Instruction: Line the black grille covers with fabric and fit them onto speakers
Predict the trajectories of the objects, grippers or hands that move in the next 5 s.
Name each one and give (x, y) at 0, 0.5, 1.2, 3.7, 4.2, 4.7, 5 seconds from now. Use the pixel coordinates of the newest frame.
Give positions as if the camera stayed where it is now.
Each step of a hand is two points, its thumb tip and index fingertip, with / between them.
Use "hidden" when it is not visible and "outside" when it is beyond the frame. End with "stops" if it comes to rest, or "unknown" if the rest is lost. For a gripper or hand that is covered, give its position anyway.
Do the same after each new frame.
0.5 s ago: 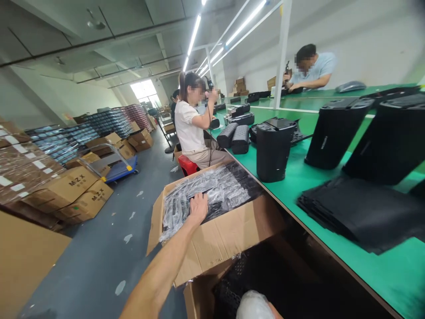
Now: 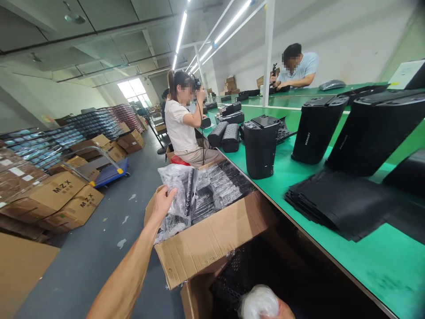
bundle of black grille covers: (183, 191) (230, 294) (251, 312) (237, 308) (231, 299) (225, 305) (228, 295)
clear plastic wrapper: (173, 182) (207, 271) (230, 276) (234, 283) (212, 288) (210, 300) (221, 283)
left hand: (178, 187)/(175, 193) (221, 292)/(220, 285) (240, 298)/(242, 293) (227, 298)/(233, 307) unknown

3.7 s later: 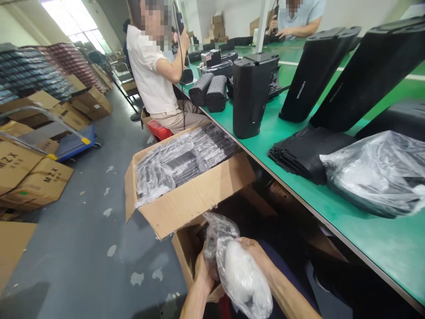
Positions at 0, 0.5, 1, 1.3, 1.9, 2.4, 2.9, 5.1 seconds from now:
crumpled wad of clear plastic bags: (244, 279) (231, 290) (230, 290) (225, 291) (237, 278) (232, 304) (273, 309) (230, 286)
bundle of black grille covers: (218, 244) (214, 238) (208, 243) (211, 236) (213, 242) (205, 252) (231, 247) (203, 247)
clear plastic wrapper: (216, 228) (198, 233) (195, 242) (205, 229) (211, 230) (180, 247) (162, 246) (197, 289)
right hand: (232, 238)/(233, 246) (222, 241)/(224, 239) (219, 245)/(221, 248) (217, 246)/(218, 246) (227, 241)/(224, 244) (216, 256)/(221, 259) (253, 260)/(252, 258) (217, 246)/(220, 246)

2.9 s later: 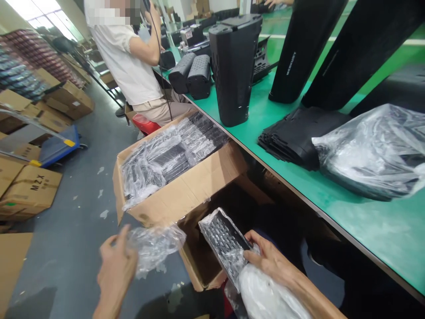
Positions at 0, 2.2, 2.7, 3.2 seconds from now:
crumpled wad of clear plastic bags: (269, 298) (229, 275) (224, 270) (220, 263)
bundle of black grille covers: (226, 241) (200, 241) hidden hidden
clear plastic wrapper: (156, 246) (197, 282) hidden hidden
left hand: (135, 244)/(134, 231) (194, 235)/(198, 241) unknown
right hand: (248, 251)/(247, 250) (214, 239)/(217, 238) (210, 239)/(214, 237) (212, 229)/(217, 232)

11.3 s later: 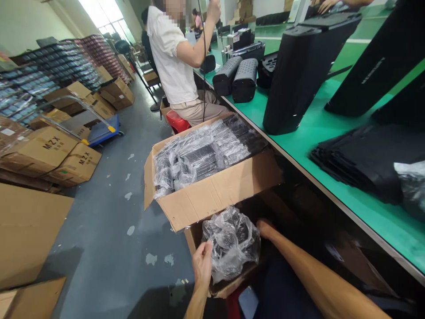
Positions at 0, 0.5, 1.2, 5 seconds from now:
clear plastic bag: (229, 244) (233, 232) (232, 246) hidden
left hand: (210, 242)/(213, 254) (224, 240)/(226, 247) (215, 237)/(217, 244) (198, 235)/(212, 235)
right hand: (247, 215)/(248, 214) (223, 245)/(225, 240) (240, 228)/(242, 227) (247, 226)/(249, 231)

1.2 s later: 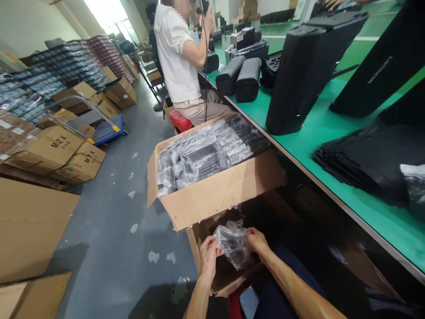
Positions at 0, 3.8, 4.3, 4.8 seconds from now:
crumpled wad of clear plastic bags: hidden (255, 232) (258, 235) (258, 241)
bundle of black grille covers: hidden (217, 244) (227, 234) (220, 242)
left hand: (216, 234)/(218, 241) (199, 232)/(213, 232) (221, 232)/(221, 230) (219, 243)/(214, 236)
right hand: (241, 226)/(243, 225) (248, 224)/(250, 229) (225, 254)/(228, 252) (235, 236)/(238, 236)

